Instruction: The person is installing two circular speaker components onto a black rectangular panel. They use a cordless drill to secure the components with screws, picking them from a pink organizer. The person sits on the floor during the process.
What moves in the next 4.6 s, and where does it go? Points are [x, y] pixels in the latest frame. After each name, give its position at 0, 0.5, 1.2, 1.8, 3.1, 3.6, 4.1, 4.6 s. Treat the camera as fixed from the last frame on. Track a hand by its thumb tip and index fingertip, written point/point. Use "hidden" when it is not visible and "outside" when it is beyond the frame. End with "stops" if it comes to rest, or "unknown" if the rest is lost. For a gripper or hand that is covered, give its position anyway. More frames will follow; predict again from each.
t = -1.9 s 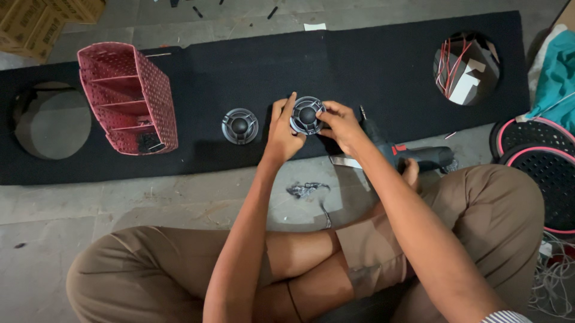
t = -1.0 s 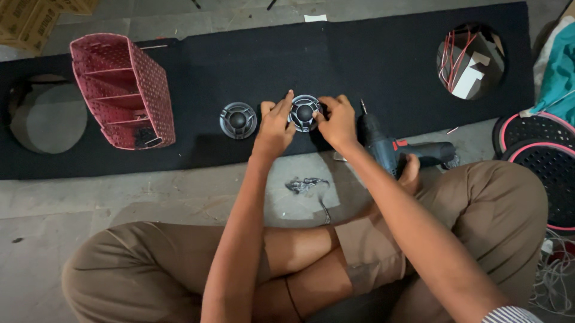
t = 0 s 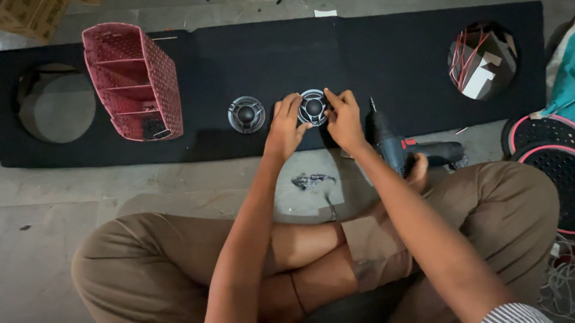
cordless drill: [397, 148] [397, 148] [384, 127] [330, 111] [342, 115] [351, 109] [377, 98] [379, 100]
left hand: [310, 128]/[301, 96] [310, 128]/[299, 95] [344, 121]/[328, 97] [324, 109]/[331, 107] [278, 113]/[266, 108] [159, 125]/[159, 127] stops
right hand: [329, 113]/[324, 91] [332, 107]/[347, 88] [362, 133]/[383, 134] [336, 147]/[346, 87] [338, 128]/[358, 96] [341, 123]/[361, 98] [354, 109]/[370, 96] [356, 111]/[369, 103]

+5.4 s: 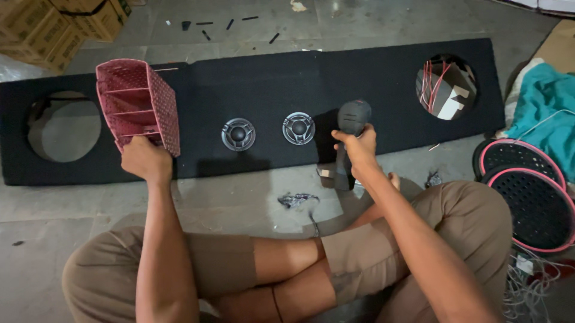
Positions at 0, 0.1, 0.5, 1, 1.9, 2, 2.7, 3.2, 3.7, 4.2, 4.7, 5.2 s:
cordless drill: [352, 122] [352, 122] [360, 112] [356, 108] [352, 109] [355, 108] [363, 109] [363, 108] [362, 108] [359, 109] [354, 111] [346, 113]
small black screw: hidden hidden hidden [295, 99] [300, 104] [304, 106] [311, 116] hidden hidden hidden hidden hidden
left hand: [155, 143]/[148, 144] [149, 142]/[142, 143] [234, 105]/[233, 102] [289, 103]/[295, 97] [296, 102]/[300, 99] [299, 104]/[305, 101] [311, 117]/[320, 115] [308, 118]/[313, 111] [313, 116]/[318, 109] [318, 117]/[323, 104] [320, 127]/[322, 106] [316, 124]/[320, 112]
right hand: [335, 133]/[349, 128] [336, 133]/[350, 127] [344, 120]/[346, 114] [344, 130]/[333, 123] [341, 129]/[335, 122] [344, 128]/[337, 120] [355, 131]/[348, 122] [355, 128]/[348, 121] [352, 131]/[348, 125] [350, 131]/[346, 121] [345, 131]/[343, 124] [338, 132]/[338, 127]

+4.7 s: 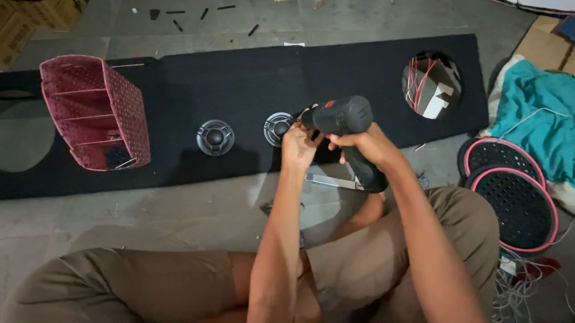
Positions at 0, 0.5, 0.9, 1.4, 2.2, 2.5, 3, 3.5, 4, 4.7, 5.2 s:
cordless drill: [343, 118] [334, 119] [333, 118] [331, 119] [327, 109] [322, 102] [319, 103] [303, 108] [305, 111] [309, 108] [306, 118]
left hand: [306, 131]/[308, 109] [302, 128]/[305, 115] [273, 133]/[263, 123] [290, 145]/[263, 120] [290, 149]/[264, 121] [289, 150]/[265, 121] [290, 148]/[264, 120] [290, 146]/[263, 118] [286, 146]/[261, 118] [289, 146]/[261, 120] [291, 146]/[264, 120]
right hand: [334, 139]/[331, 131] [326, 140]/[326, 134] [321, 140]/[322, 132] [319, 141]/[321, 133] [318, 142]/[317, 134] [322, 136]/[322, 134] [324, 137]/[328, 135] [317, 136]/[323, 135] [315, 138]/[322, 135] [319, 133]/[326, 115] [320, 135]/[325, 115]

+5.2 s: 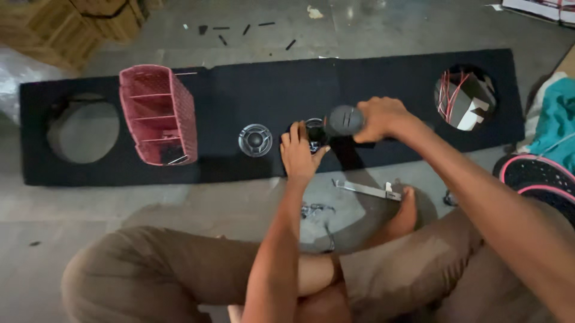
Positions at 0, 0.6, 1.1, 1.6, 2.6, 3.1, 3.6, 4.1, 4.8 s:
cordless drill: [344, 122] [394, 116] [357, 140] [357, 142] [360, 134] [363, 135] [364, 133] [364, 137] [348, 143]
small black screw: hidden hidden hidden hidden hidden hidden hidden [275, 115] [295, 115]
left hand: [327, 149]/[301, 122] [325, 156]/[297, 130] [376, 162]/[344, 133] [378, 177]/[350, 143] [148, 151]/[139, 156] [166, 159]/[151, 162] [130, 146]/[119, 148] [287, 107]/[288, 113] [288, 110]/[296, 113]
right hand: [358, 139]/[363, 120] [383, 144]/[382, 131] [359, 151]/[367, 130] [359, 142]/[366, 129] [355, 144]/[365, 133] [357, 146]/[368, 136] [350, 145]/[365, 140] [346, 155]/[349, 146] [334, 161]/[337, 152]

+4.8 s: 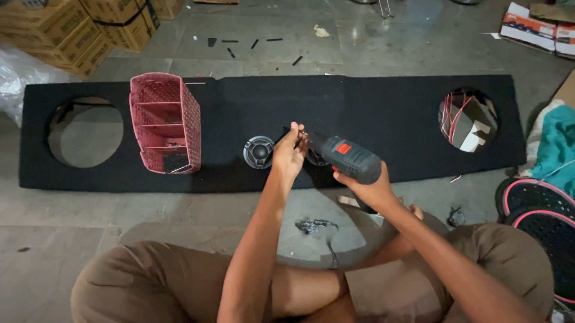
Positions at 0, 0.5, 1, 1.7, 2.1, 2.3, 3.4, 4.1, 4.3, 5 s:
cordless drill: [350, 159] [351, 162] [349, 166] [352, 161] [351, 157] [350, 155] [328, 117] [330, 122] stops
left hand: [294, 125]/[301, 129] [297, 126]/[306, 131] [299, 134]/[304, 136] [308, 162]/[314, 142] [304, 145]/[312, 146] [303, 145]/[311, 147] [336, 101]/[338, 113] [332, 103]/[337, 113] stops
right hand: [336, 175]/[339, 166] [342, 177]/[350, 166] [356, 182]/[357, 164] [354, 180]/[357, 167] [349, 177]/[348, 166] [346, 177]/[347, 168] [327, 149]/[330, 147] [330, 153]/[333, 150] stops

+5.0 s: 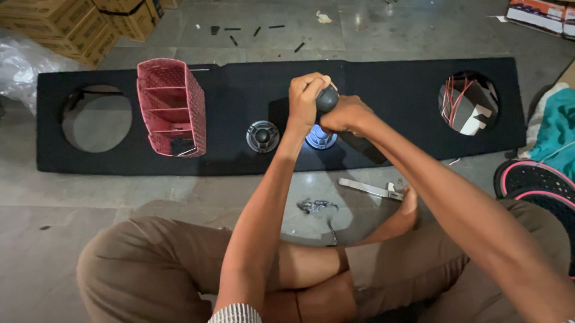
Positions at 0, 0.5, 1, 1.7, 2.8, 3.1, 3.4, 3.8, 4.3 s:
cordless drill: [326, 100] [328, 100] [321, 99] [323, 106] [333, 121] [328, 133] [328, 136] [328, 136] [371, 113]
left hand: [325, 79]/[332, 89] [327, 80]/[334, 90] [317, 82]/[326, 90] [314, 89]/[322, 94] [181, 130]/[181, 137] [179, 146]/[172, 144] [174, 142]/[170, 141] [181, 143]/[175, 142] [182, 142]/[173, 142]
right hand: [330, 130]/[333, 126] [329, 131]/[331, 125] [329, 127]/[335, 118] [332, 131]/[337, 114] [337, 142]/[337, 130] [332, 153]/[338, 138] [334, 156]/[345, 140] [334, 158]/[346, 139] [364, 138]/[363, 130]

